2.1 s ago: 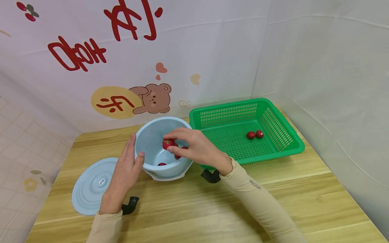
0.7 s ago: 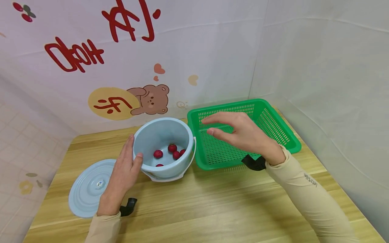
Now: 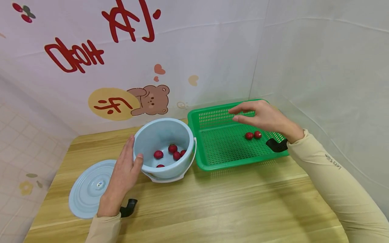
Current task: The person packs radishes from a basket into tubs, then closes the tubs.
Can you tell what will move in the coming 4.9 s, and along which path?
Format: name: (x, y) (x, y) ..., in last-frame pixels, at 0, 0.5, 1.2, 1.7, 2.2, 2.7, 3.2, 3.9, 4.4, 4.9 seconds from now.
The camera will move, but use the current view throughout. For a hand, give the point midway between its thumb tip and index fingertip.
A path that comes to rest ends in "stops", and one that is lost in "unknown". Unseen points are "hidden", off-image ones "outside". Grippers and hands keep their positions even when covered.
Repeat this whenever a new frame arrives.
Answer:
small red radish: (249, 136) (249, 136) (249, 136) (249, 136) (248, 135) (249, 136) (247, 133) (241, 130) (239, 127) (231, 127)
right hand: (233, 117) (240, 119) (245, 126) (248, 131) (248, 136) (248, 137) (247, 134) (242, 131) (240, 128) (233, 128)

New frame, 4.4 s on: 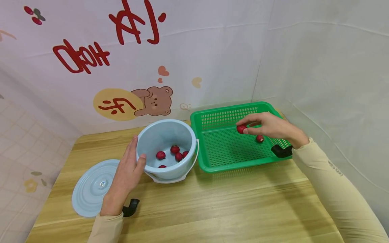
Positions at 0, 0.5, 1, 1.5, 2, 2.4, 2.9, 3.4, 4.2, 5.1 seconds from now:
small red radish: (241, 129) (234, 129) (219, 136) (197, 145) (182, 149) (178, 150) (166, 160) stops
right hand: (242, 129) (235, 130) (220, 137) (196, 147) (181, 151) (176, 152) (182, 153) (202, 151) (234, 135) (250, 124)

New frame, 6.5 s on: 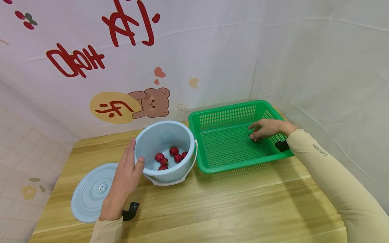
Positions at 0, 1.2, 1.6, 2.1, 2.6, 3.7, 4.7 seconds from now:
small red radish: (255, 138) (254, 136) (252, 132) (247, 128) (244, 126) (222, 132) (182, 145)
right hand: (251, 134) (253, 139) (252, 133) (249, 128) (245, 126) (224, 133) (183, 146)

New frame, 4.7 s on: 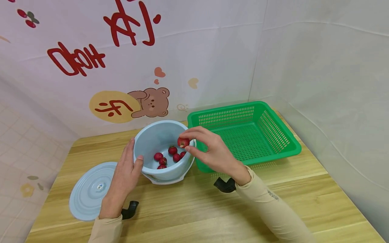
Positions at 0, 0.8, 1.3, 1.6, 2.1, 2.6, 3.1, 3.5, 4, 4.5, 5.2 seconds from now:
small red radish: (183, 142) (175, 147) hidden hidden hidden hidden hidden hidden hidden hidden hidden
left hand: (137, 148) (137, 148) (137, 148) (136, 147) (122, 152) (96, 162) (77, 174) (70, 179) (72, 181) (71, 188) (70, 188)
right hand: (183, 145) (174, 149) (175, 147) (177, 150) (166, 164) (144, 182) (126, 190) (117, 194) (119, 187) (122, 185) (122, 180)

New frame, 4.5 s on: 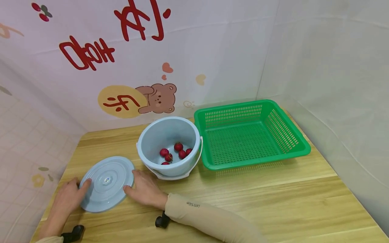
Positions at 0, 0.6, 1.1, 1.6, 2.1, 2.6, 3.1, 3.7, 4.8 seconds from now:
round light blue tub lid: (107, 183) (106, 184) (103, 185) (95, 184) (92, 182) (93, 178) (97, 176) (105, 172) (129, 159)
left hand: (79, 181) (78, 181) (72, 185) (69, 182) (65, 179) (64, 174) (68, 172) (73, 170) (90, 163)
right hand: (128, 179) (128, 174) (129, 174) (119, 174) (116, 174) (117, 174) (122, 171) (132, 166) (159, 151)

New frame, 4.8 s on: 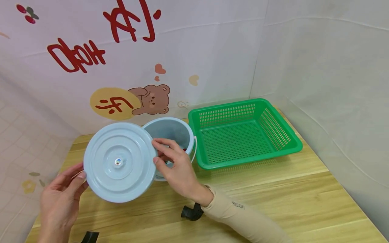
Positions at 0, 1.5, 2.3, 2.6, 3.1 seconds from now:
round light blue tub lid: (120, 162) (146, 146) (156, 141) (158, 141) hidden
left hand: (82, 167) (109, 159) (121, 154) (128, 155) unknown
right hand: (152, 152) (179, 135) (188, 130) (189, 131) unknown

